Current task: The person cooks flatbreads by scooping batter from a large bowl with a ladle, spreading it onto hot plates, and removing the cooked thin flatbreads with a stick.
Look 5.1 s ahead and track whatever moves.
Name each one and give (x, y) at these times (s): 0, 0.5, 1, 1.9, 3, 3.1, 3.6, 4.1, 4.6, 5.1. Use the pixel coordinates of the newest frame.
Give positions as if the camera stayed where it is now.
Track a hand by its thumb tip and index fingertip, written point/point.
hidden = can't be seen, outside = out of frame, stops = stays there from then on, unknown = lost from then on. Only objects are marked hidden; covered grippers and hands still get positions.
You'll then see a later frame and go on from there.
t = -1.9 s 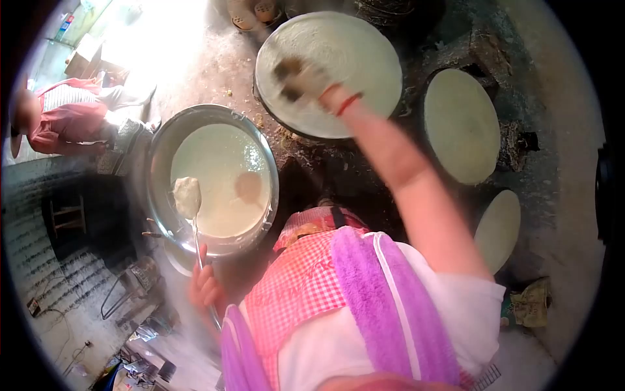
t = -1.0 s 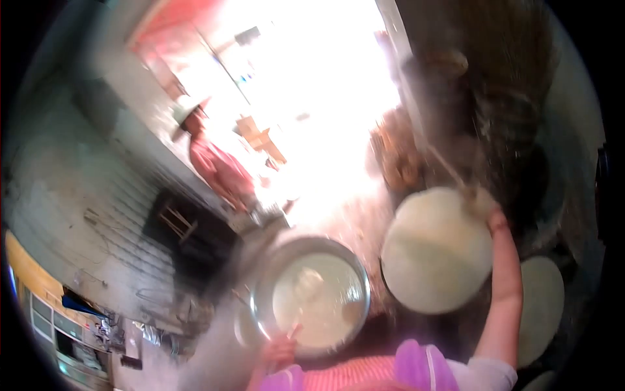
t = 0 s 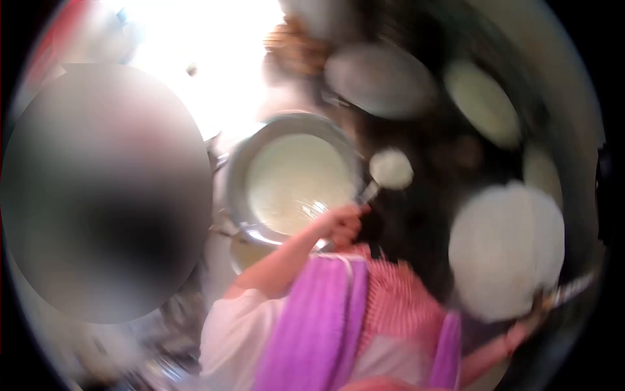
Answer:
long metal ladle: (371, 193) (458, 325) (471, 357) (552, 271) (502, 364) (494, 375) outside outside (519, 322) (542, 295)
flat wooden spreading stick: (566, 291) (506, 364) outside outside outside outside outside outside (461, 388) outside
thin round flatbread: (506, 251) hidden outside outside hidden hidden hidden hidden hidden hidden
thin round flatbread: hidden outside outside (472, 370) outside outside stops
left hand: (355, 209)/(366, 209) (439, 317)/(445, 328) (462, 359)/(458, 359) (542, 267)/(541, 274) (507, 355)/(492, 365) (503, 365)/(488, 372) outside outside (514, 321)/(510, 321) (526, 302)/(521, 303)

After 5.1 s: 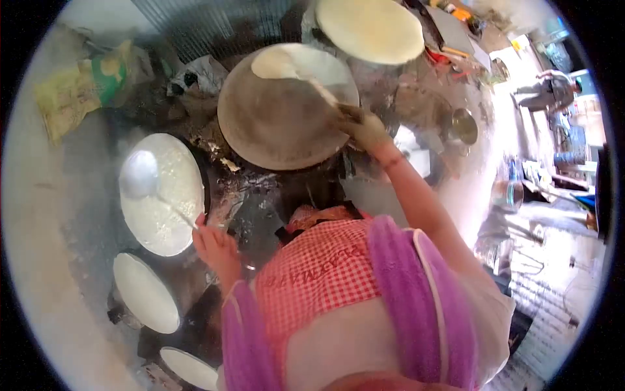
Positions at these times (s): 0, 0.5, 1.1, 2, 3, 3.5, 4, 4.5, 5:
long metal ladle: (176, 211) (192, 249) (184, 264) (171, 217) (287, 194) (179, 272) (184, 298) (233, 293) (247, 299)
flat wooden spreading stick: (320, 90) (313, 83) (276, 102) (308, 101) (350, 173) (262, 173) (327, 147) (347, 121) (335, 98)
left hand: (203, 224)/(207, 213) (229, 253)/(226, 240) (216, 266)/(213, 254) (198, 227)/(201, 217) (282, 233)/(273, 213) (196, 283)/(199, 269) (196, 306)/(198, 293) (246, 300)/(246, 285) (259, 306)/(261, 292)
right hand: (340, 122)/(342, 107) (329, 110)/(325, 100) (328, 113)/(316, 104) (330, 102)/(322, 93) (367, 215)/(368, 201) (273, 202)/(272, 200) (346, 179)/(356, 174) (376, 151)/(380, 150) (358, 121)/(358, 117)

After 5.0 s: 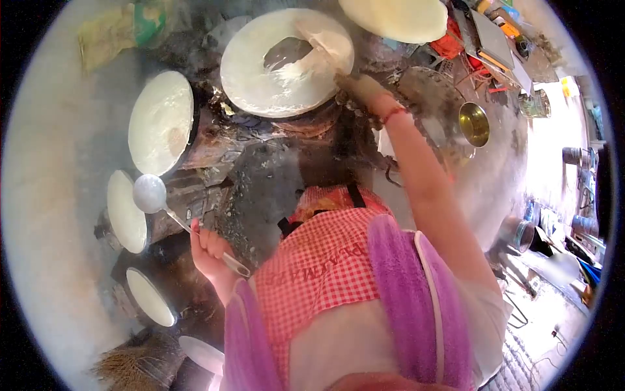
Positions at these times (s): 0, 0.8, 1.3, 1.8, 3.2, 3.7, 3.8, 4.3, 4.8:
long metal ladle: (181, 223) (169, 219) (228, 141) (260, 116) (317, 346) (295, 363) (290, 374) outside outside
flat wooden spreading stick: (327, 59) (299, 66) (318, 86) (325, 75) (288, 363) (278, 356) (272, 367) outside (217, 359)
left hand: (190, 235)/(194, 221) (176, 224)/(182, 216) (235, 150)/(244, 143) (255, 124)/(268, 108) (321, 346)/(324, 342) (295, 362)/(293, 359) (290, 373)/(287, 370) outside outside
right hand: (345, 84)/(351, 84) (320, 98)/(326, 79) (363, 119)/(363, 108) (347, 89)/(341, 83) (281, 364)/(281, 357) (267, 349)/(269, 351) (259, 357)/(263, 360) outside (215, 350)/(217, 348)

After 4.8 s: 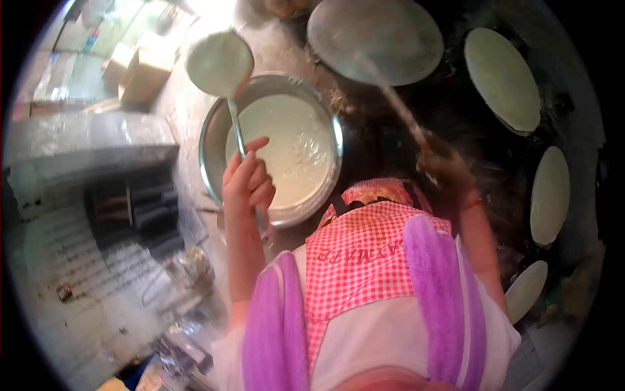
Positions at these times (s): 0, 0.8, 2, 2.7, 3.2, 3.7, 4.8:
long metal ladle: (237, 127) (388, 16) (249, 173) (263, 178) (266, 165) (273, 126) (347, 100)
flat wooden spreading stick: (398, 106) (439, 48) (427, 31) (408, 25) outside (367, 11) (392, 83)
left hand: (250, 151)/(267, 137) (398, 24)/(398, 24) (258, 167)/(261, 160) (272, 177)/(273, 165) (273, 165)/(276, 155) (277, 121)/(280, 116) (343, 116)/(339, 96)
right hand: (424, 162)/(416, 142) (446, 92)/(444, 83) (432, 51)/(429, 45) (434, 42)/(427, 37) (436, 26)/(424, 16) (412, 22)/(400, 14) (384, 99)/(384, 95)

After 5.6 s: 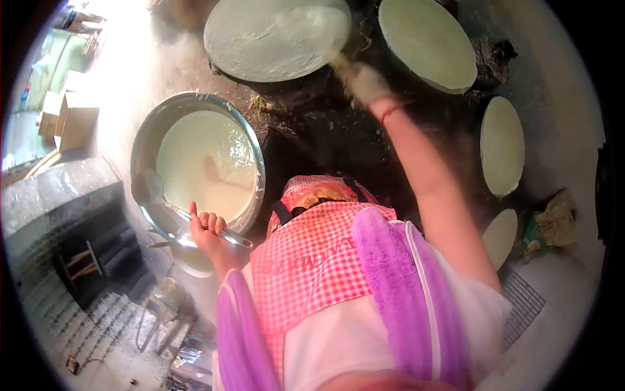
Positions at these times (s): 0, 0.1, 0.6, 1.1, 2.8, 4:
long metal ladle: (186, 215) (185, 209) (209, 166) (262, 57) (223, 64) (281, 33)
flat wooden spreading stick: (327, 51) (304, 87) (326, 19) (349, 11) (453, 128) (518, 72)
thin round flatbread: (427, 44) (427, 44) (427, 44) (427, 44) (427, 44) (456, 35)
left hand: (191, 214)/(193, 201) (194, 208)/(195, 196) (224, 169)/(224, 156) (275, 67)/(276, 62) (194, 69)/(212, 48) (256, 49)/(286, 37)
right hand: (341, 76)/(347, 82) (348, 103)/(355, 102) (352, 51)/(348, 44) (358, 47)/(352, 35) (424, 154)/(421, 149) (495, 66)/(491, 69)

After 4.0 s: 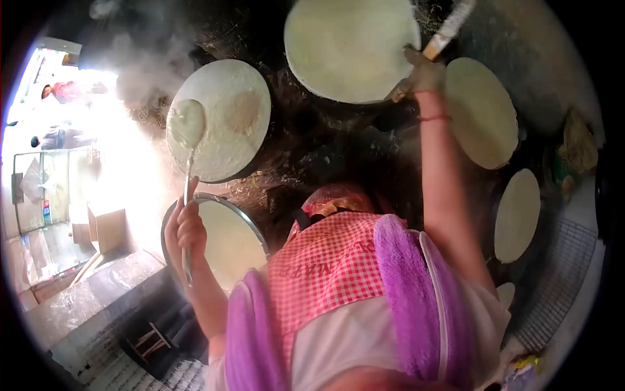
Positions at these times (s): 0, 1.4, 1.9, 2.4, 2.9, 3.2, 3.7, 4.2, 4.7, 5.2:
long metal ladle: (187, 181) (495, 308) (495, 333) (491, 323) (498, 292) (449, 171) (400, 75) (306, 51) (217, 130) (238, 142)
flat wooden spreading stick: (444, 34) (486, 347) (475, 355) (468, 332) (486, 302) (481, 206) (435, 96) (403, 57) (412, 60) (382, 49)
thin round flatbread: (352, 47) (475, 362) (474, 358) (474, 358) (474, 358) (474, 358) (474, 358) (474, 358) hidden hidden
left hand: (178, 205)/(192, 181) (490, 314)/(491, 313) (496, 332)/(491, 333) (493, 322)/(489, 325) (495, 290)/(498, 295) (441, 181)/(456, 177) (401, 68)/(403, 70) (314, 56)/(309, 51) (236, 147)/(233, 133) (256, 154)/(249, 142)
right hand: (413, 49)/(415, 53) (468, 359)/(471, 357) (456, 362)/(460, 364) (444, 349)/(450, 345) (459, 325)/(464, 318) (463, 255)/(468, 240) (436, 143)/(436, 131) (405, 92)/(408, 85) (406, 78)/(408, 74) (391, 80)/(392, 77)

